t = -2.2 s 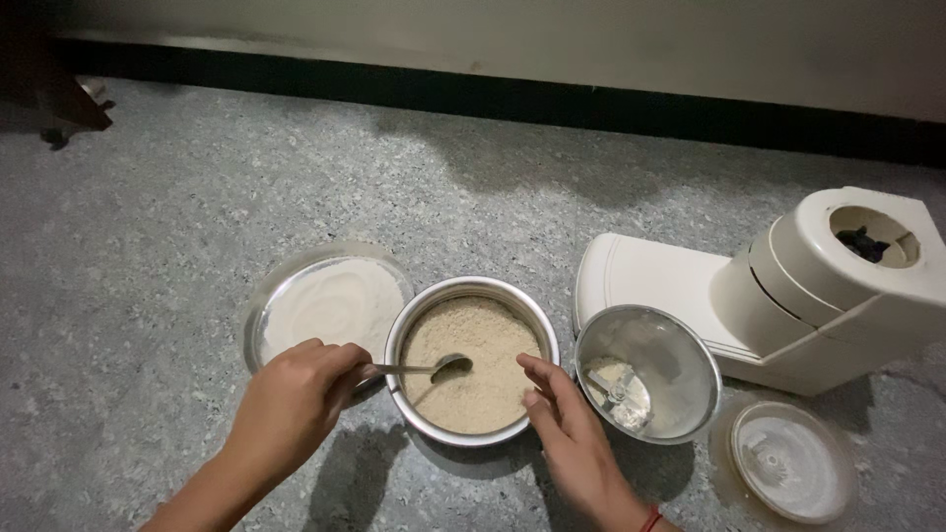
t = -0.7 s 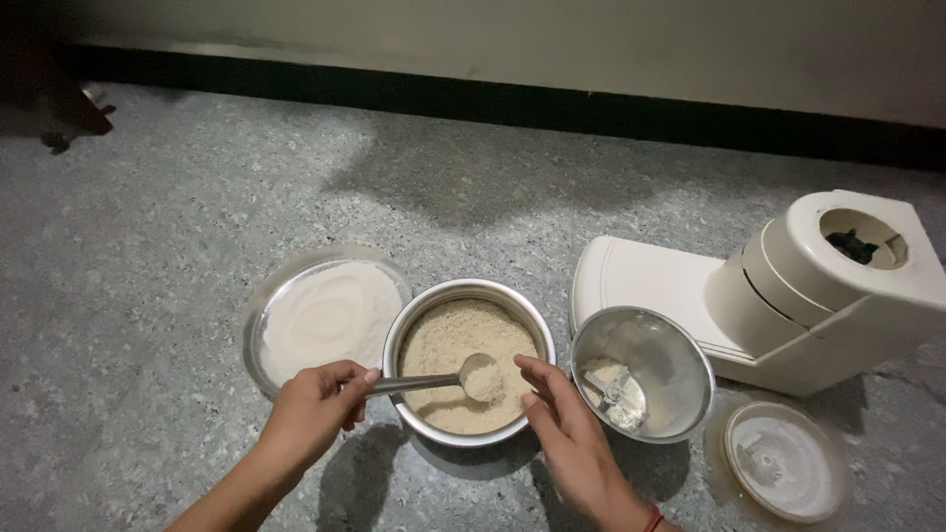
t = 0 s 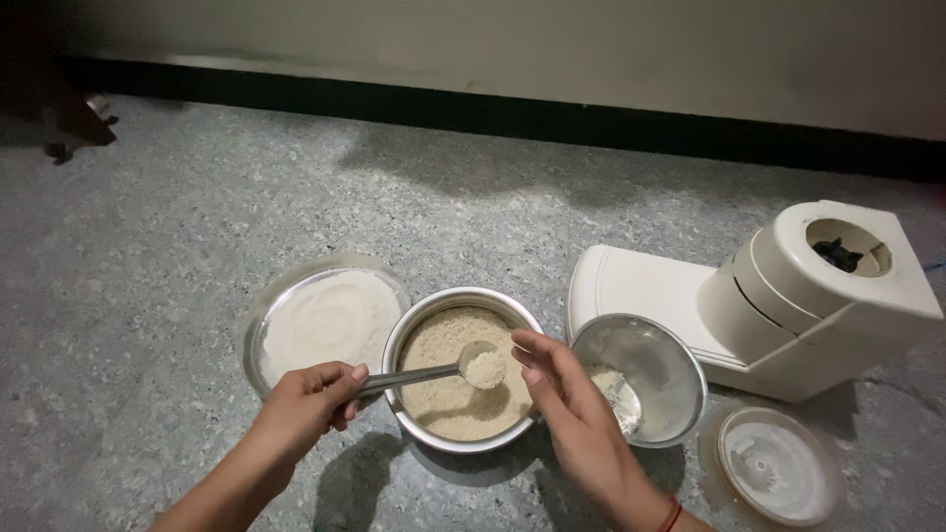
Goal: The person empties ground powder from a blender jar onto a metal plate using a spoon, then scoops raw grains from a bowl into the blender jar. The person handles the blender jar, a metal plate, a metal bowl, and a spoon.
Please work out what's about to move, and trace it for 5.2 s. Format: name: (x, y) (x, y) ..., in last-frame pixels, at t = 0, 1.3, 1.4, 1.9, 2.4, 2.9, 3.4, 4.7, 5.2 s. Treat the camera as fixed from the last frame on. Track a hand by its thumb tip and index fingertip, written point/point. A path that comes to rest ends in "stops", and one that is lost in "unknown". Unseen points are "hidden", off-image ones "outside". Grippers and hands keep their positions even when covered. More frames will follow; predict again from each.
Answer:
steel spoon: (432, 372) (508, 323) (524, 322) (566, 333) (593, 345) (607, 345) (609, 344) (624, 340) (636, 343)
left hand: (365, 370)/(364, 401) (430, 315)/(429, 352) (447, 314)/(451, 350) (494, 321)/(494, 348) (528, 333)/(525, 351) (549, 333)/(540, 341) (550, 339)/(547, 339) (569, 343)/(562, 335) (579, 349)/(568, 344)
right hand: (532, 370)/(516, 338) (665, 345)/(649, 307) (684, 344)/(669, 312) (708, 346)/(694, 320) (716, 339)/(700, 311) stops

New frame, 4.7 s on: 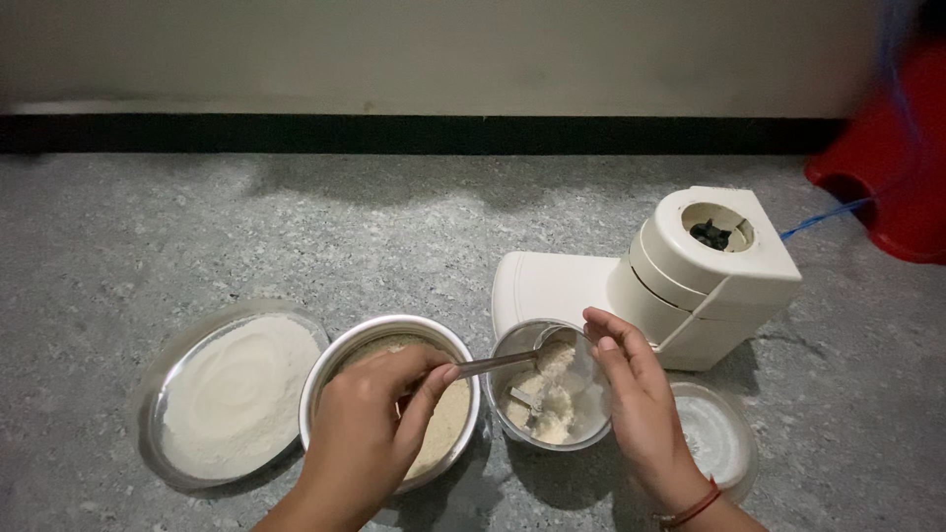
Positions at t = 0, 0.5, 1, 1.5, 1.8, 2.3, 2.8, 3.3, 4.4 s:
steel spoon: (506, 359) (512, 362) (528, 383) (490, 362) (430, 338) (339, 355) (334, 395) (354, 420) (374, 433)
left hand: (450, 373)/(446, 364) (457, 379)/(448, 374) (478, 415)/(458, 411) (422, 373)/(417, 364) (353, 358)/(359, 358) (265, 381)/(272, 389) (277, 423)/(272, 418) (314, 444)/(306, 438) (330, 452)/(325, 444)
right hand: (606, 340)/(588, 316) (609, 338)/(591, 313) (616, 336)/(595, 314) (605, 340)/(584, 316) (568, 345)/(551, 317) (484, 372)/(468, 343) (437, 433)/(431, 395) (447, 442)/(450, 402) (449, 435)/(448, 398)

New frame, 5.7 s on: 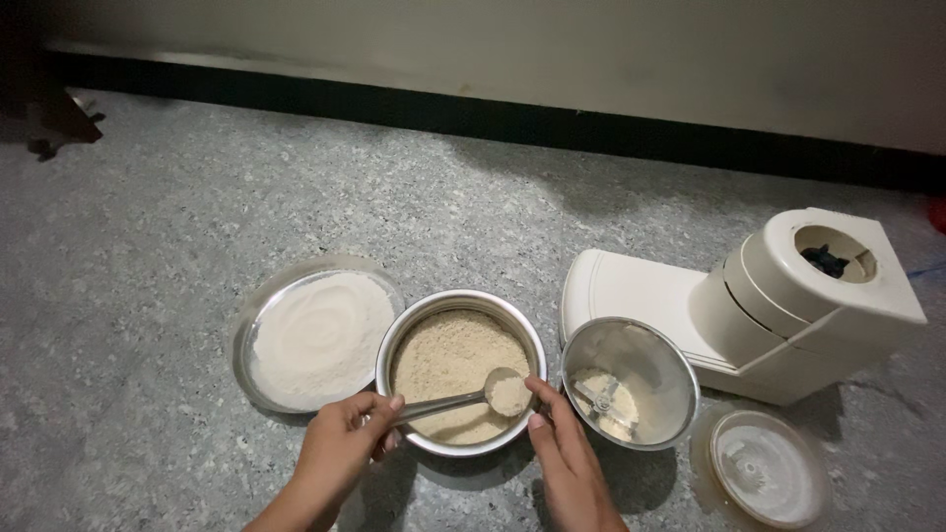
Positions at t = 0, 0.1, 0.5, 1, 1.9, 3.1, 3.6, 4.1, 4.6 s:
steel spoon: (457, 400) (453, 397) (446, 386) (434, 370) (486, 303) (553, 307) (566, 308) stops
left hand: (398, 399)/(403, 429) (395, 396)/(398, 429) (384, 390)/(384, 426) (366, 377)/(377, 405) (406, 296)/(404, 331) (489, 281)/(477, 320) (506, 286)/(493, 317) (506, 292)/(491, 316) (509, 294)/(494, 315)
right hand: (538, 414)/(527, 380) (536, 411)/(527, 380) (531, 403)/(522, 372) (535, 377)/(525, 346) (615, 335)/(595, 307) (682, 338)/(657, 310) stops

